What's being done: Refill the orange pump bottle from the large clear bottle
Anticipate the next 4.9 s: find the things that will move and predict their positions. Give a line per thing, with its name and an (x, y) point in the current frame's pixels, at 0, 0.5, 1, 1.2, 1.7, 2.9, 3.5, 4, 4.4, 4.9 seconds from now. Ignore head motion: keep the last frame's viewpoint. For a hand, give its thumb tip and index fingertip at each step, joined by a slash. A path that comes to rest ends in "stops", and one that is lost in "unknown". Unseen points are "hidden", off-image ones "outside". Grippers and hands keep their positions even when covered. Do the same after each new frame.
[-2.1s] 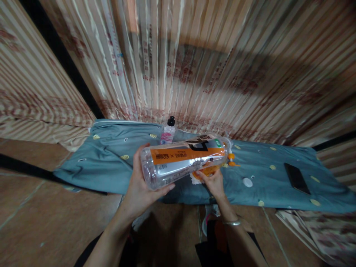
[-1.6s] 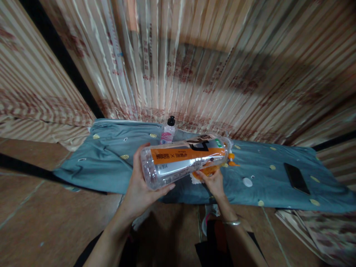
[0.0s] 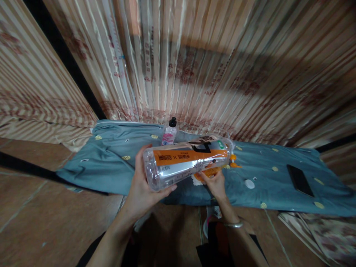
left hand: (178, 183)/(151, 146) (178, 184)/(154, 144) (177, 185)/(152, 146) (177, 183)/(152, 146) (177, 183)/(151, 147) (178, 186)/(151, 147) (179, 191)/(152, 146) (177, 191)/(152, 146) (176, 188)/(150, 147) (176, 187)/(151, 144)

